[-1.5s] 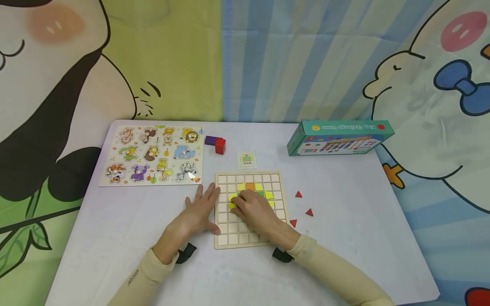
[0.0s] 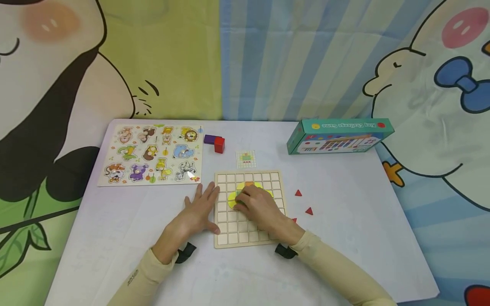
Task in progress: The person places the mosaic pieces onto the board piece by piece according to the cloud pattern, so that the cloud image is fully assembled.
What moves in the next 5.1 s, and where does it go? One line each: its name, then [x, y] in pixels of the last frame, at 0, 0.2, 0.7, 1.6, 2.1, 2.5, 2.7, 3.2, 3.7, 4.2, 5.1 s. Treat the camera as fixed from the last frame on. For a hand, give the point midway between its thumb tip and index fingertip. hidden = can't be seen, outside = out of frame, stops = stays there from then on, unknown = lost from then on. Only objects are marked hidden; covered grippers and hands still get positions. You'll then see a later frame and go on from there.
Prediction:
red triangle mosaic piece: [298, 194] [298, 194] [297, 193] [297, 193] [267, 200] [243, 214] [243, 216] stops
right hand: [234, 205] [247, 198] [295, 190] [295, 195] [265, 204] [240, 217] [239, 217] [239, 220] [244, 222] [284, 208] [309, 213]

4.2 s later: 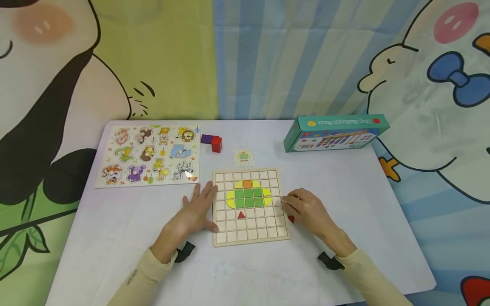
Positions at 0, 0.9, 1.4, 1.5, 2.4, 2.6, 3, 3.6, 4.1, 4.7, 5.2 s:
red triangle mosaic piece: [307, 207] [307, 206] [294, 202] [283, 201] [250, 213] stops
right hand: [282, 205] [307, 210] [293, 205] [283, 204] [247, 215] [247, 215] [247, 217] [248, 218] [255, 223] [286, 223] [292, 222]

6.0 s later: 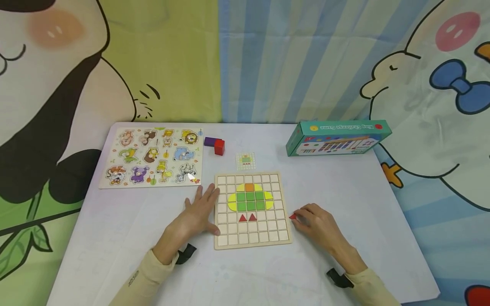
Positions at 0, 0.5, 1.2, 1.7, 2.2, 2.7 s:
red triangle mosaic piece: [293, 217] [286, 211] [260, 217] stops
right hand: [293, 219] [285, 214] [259, 220] [260, 218] [258, 219] [259, 222]

